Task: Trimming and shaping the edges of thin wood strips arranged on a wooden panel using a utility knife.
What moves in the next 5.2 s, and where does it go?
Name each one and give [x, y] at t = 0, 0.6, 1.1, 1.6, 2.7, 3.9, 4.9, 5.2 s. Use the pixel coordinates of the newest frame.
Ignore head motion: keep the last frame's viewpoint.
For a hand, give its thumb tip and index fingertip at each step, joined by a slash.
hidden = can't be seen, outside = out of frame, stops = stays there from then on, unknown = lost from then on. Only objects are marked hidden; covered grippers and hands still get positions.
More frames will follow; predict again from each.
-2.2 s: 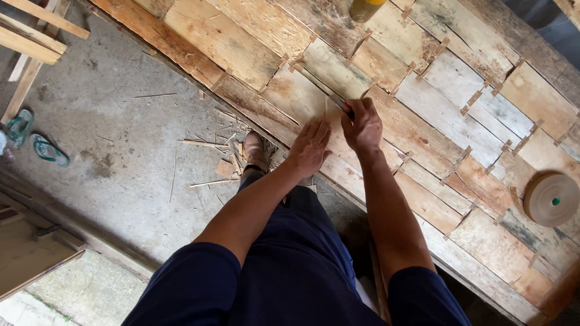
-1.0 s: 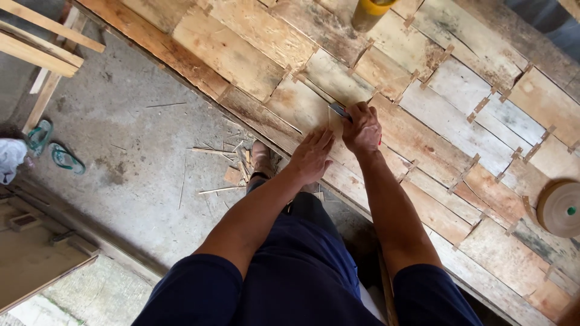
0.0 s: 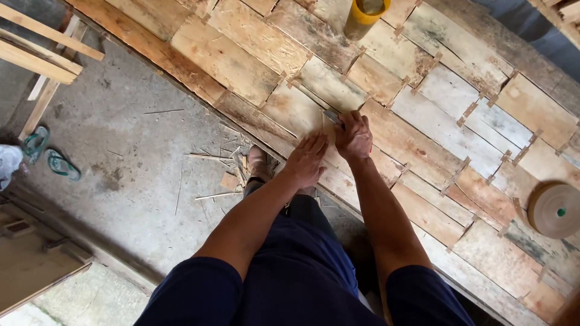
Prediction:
red-handled utility knife: [335, 119] [336, 117] [335, 118] [334, 120] [334, 123] [336, 131] [338, 134] [337, 136]
left hand: [325, 168]/[327, 139] [326, 168]/[326, 137] [326, 166]/[327, 136] [326, 169]/[326, 140] [328, 175]/[327, 145] [327, 185]/[326, 150] [328, 188]/[327, 156] [328, 189]/[327, 157]
right hand: [337, 124]/[339, 117] [338, 124]/[339, 117] [338, 126]/[340, 120] [337, 129]/[338, 120] [337, 132]/[338, 124] [338, 136]/[341, 127] [340, 140]/[337, 128] [340, 141]/[340, 130]

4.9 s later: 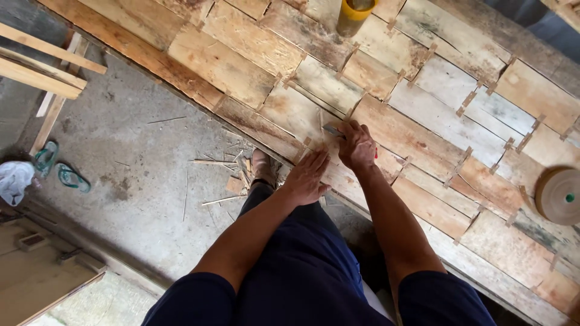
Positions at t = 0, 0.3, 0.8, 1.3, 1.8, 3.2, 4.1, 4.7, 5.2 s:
red-handled utility knife: [336, 132] [336, 134] [336, 128] [337, 137] [341, 140] [375, 152] [329, 111] [318, 105] [329, 135]
left hand: [330, 186]/[327, 155] [329, 187]/[327, 155] [329, 189]/[327, 156] [329, 188]/[326, 156] [328, 193]/[324, 160] [316, 131]/[319, 130] [278, 113]/[281, 119] [231, 209]/[225, 213] [271, 148]/[273, 136]
right hand: [338, 138]/[335, 126] [338, 139]/[338, 127] [339, 137]/[338, 127] [339, 141]/[339, 132] [340, 145]/[341, 138] [370, 159]/[377, 155] [328, 113]/[328, 109] [319, 110]/[319, 101] [325, 135]/[325, 135]

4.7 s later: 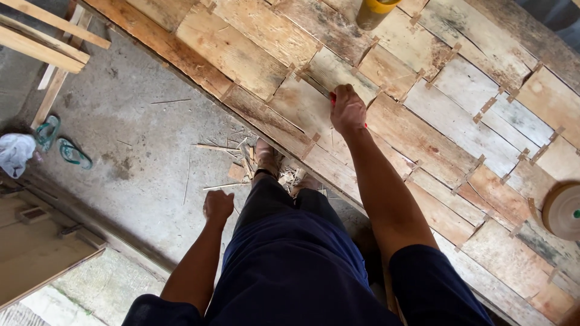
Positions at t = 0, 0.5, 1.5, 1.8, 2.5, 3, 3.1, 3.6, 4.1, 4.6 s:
red-handled utility knife: [333, 98] [342, 129] [340, 181] [345, 193] [345, 214] [347, 212] [347, 210] [349, 206] [347, 205] [342, 201]
left hand: [232, 196]/[226, 199] [280, 138]/[284, 125] [312, 157]/[309, 127] [316, 153]/[313, 120] [341, 132]/[348, 103] [337, 136]/[349, 111] [334, 138]/[349, 116] [318, 128]/[327, 103] [299, 139]/[305, 111] [310, 144]/[316, 117]
right hand: [334, 103]/[335, 94] [337, 130]/[337, 129] [333, 183]/[338, 184] [337, 195]/[341, 193] [338, 213]/[343, 211] [339, 212]/[344, 211] [339, 209]/[345, 208] [340, 204]/[346, 202] [339, 204]/[345, 202] [334, 201]/[341, 198]

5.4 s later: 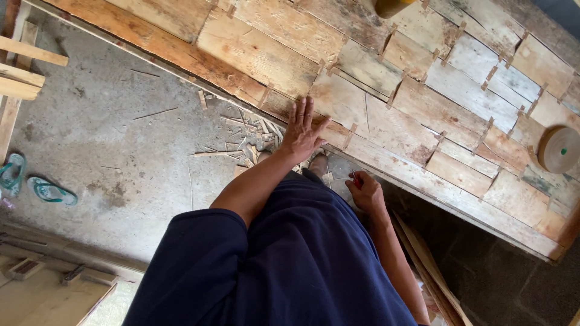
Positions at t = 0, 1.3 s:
red-handled utility knife: [356, 179] [343, 182]
left hand: [326, 141]/[330, 114] [256, 93]/[233, 61]
right hand: [347, 182]/[352, 176] [335, 184]/[341, 180]

